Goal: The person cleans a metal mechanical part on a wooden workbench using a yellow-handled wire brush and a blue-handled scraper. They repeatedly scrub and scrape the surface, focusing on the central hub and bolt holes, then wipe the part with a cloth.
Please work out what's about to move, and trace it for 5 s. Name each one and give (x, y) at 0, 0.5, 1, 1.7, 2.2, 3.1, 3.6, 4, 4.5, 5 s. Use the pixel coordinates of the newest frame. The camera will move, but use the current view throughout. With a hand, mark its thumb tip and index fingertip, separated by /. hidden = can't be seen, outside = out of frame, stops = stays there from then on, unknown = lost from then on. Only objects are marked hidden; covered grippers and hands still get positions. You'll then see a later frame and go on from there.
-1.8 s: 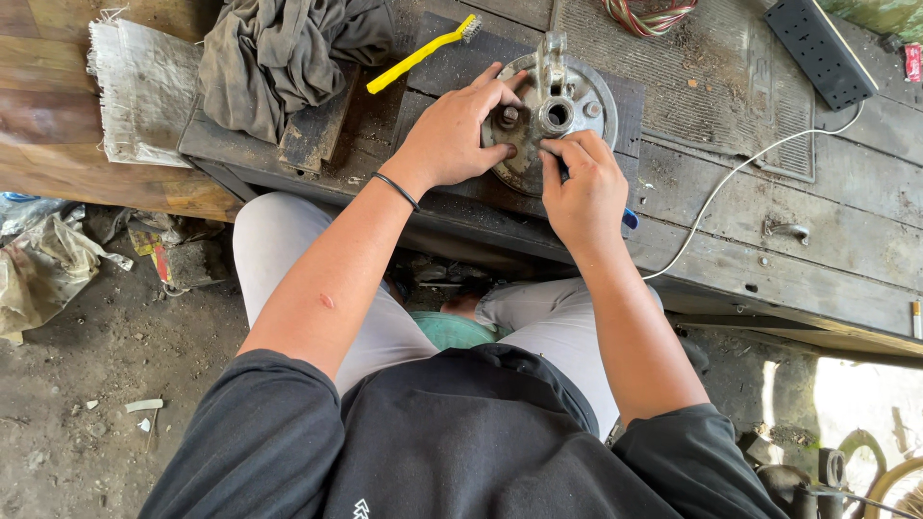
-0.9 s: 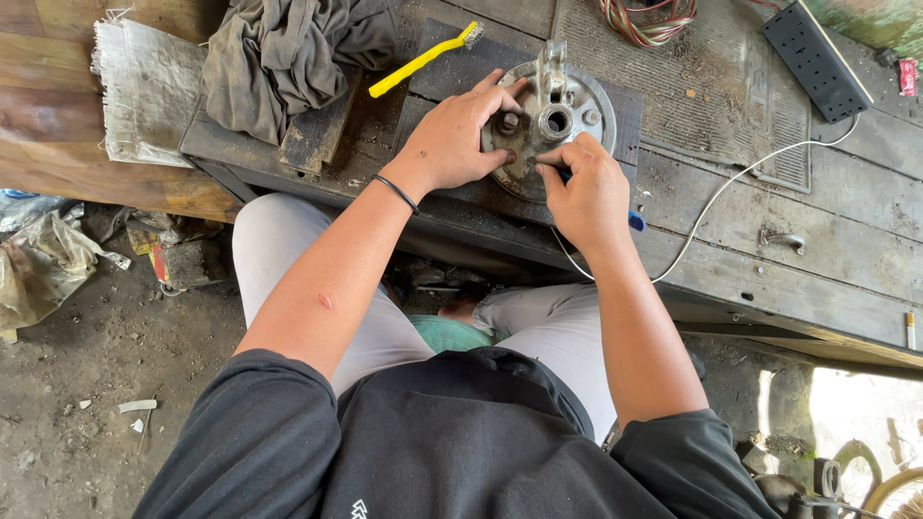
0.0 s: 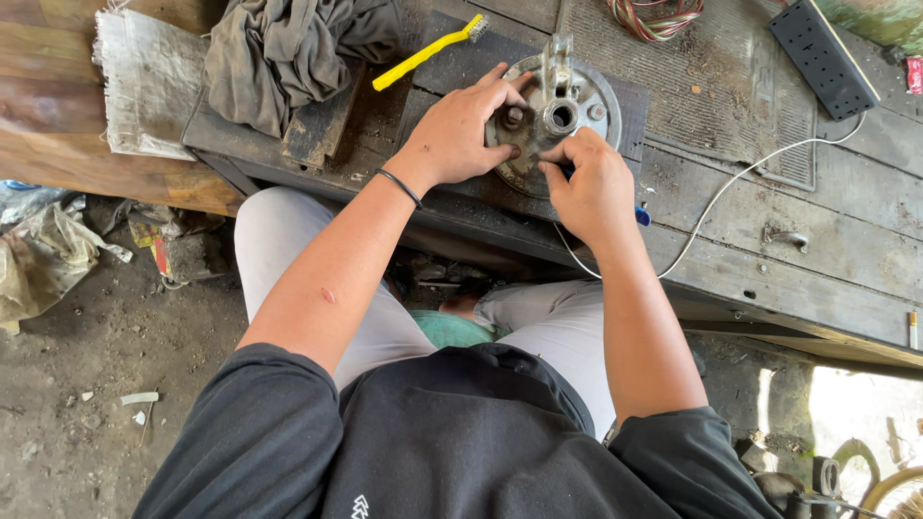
right hand: (545, 167)/(546, 166) (547, 162)/(547, 163) (545, 166)/(546, 165) (555, 156)/(549, 148) (559, 149)/(549, 142) (553, 159)/(545, 153) stops

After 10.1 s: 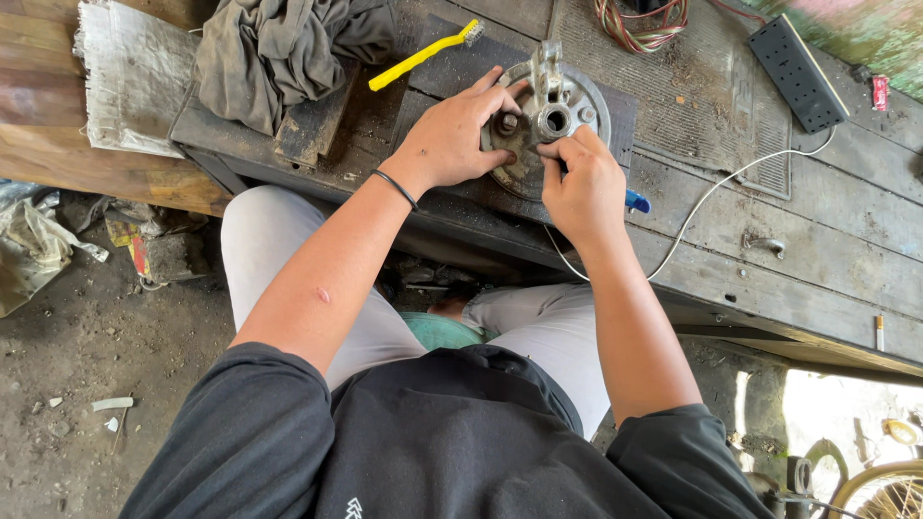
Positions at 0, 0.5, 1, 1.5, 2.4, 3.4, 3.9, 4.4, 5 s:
yellow-handled wire brush: (424, 55) (424, 55) (424, 55) (424, 55) (424, 55) (423, 54) (467, 126) (497, 132) (532, 162)
small dark piece of sandpaper: (560, 164) (557, 165) (553, 171) (555, 177) (558, 173) (638, 164) hidden hidden hidden
left hand: (505, 161)/(510, 124) (504, 161)/(510, 125) (506, 161)/(509, 126) (507, 163)/(509, 125) (505, 163)/(509, 126) (401, 69)/(404, 56) (449, 125)/(447, 131) (488, 124)/(476, 138) (516, 151)/(497, 161)
right hand: (548, 164)/(539, 159) (550, 162)/(542, 156) (545, 167)/(537, 161) (548, 172)/(540, 167) (548, 166)/(542, 161) (622, 164)/(626, 155) (525, 191)/(574, 108) stops

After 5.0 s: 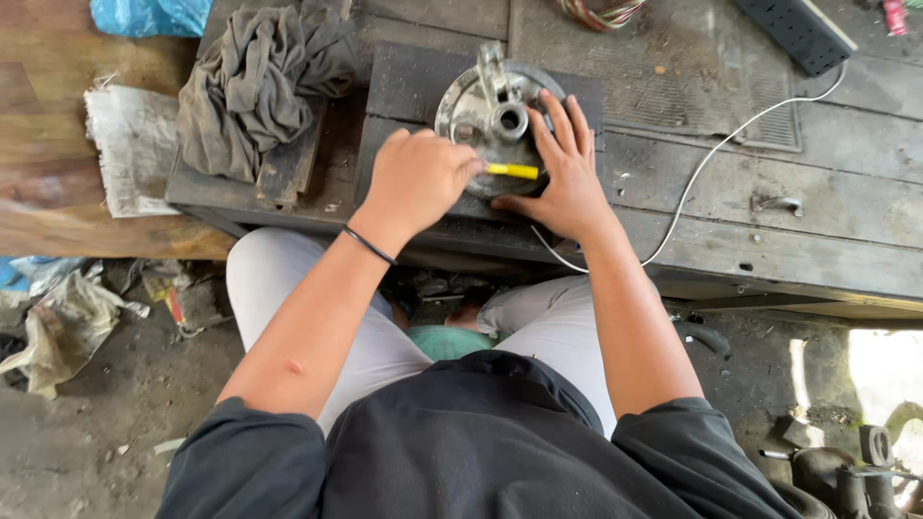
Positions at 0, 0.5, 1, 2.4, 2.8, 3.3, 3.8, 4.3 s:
yellow-handled wire brush: (490, 167) (435, 150) (443, 149) (466, 164) (454, 162) (459, 177) (503, 180) (492, 173)
left hand: (473, 160)/(460, 172) (425, 148)/(417, 161) (433, 146)/(423, 160) (455, 156)/(431, 173) (446, 155)/(418, 177) (456, 173)/(432, 197) (488, 175)/(466, 195) (475, 159)/(460, 175)

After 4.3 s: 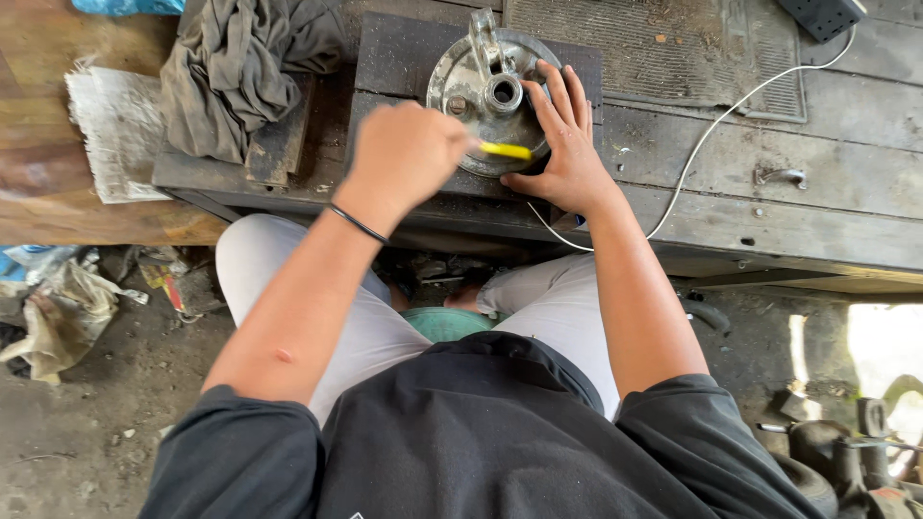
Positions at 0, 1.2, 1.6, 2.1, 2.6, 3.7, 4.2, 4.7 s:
yellow-handled wire brush: (486, 147) (430, 116) (453, 127) (419, 108) (485, 141) (443, 125) (388, 67) (346, 114)
left hand: (467, 132)/(453, 150) (448, 98)/(408, 129) (463, 103)/(446, 128) (440, 91)/(415, 106) (482, 115)/(458, 124) (443, 103)/(419, 123) (386, 63)/(382, 89) (458, 97)/(442, 49)
right hand: (502, 183)/(520, 85) (501, 168)/(526, 81) (500, 170)/(526, 80) (501, 169)/(528, 80) (502, 172)/(525, 83) (501, 173)/(527, 82) (502, 170)/(527, 81) (514, 168)/(549, 81)

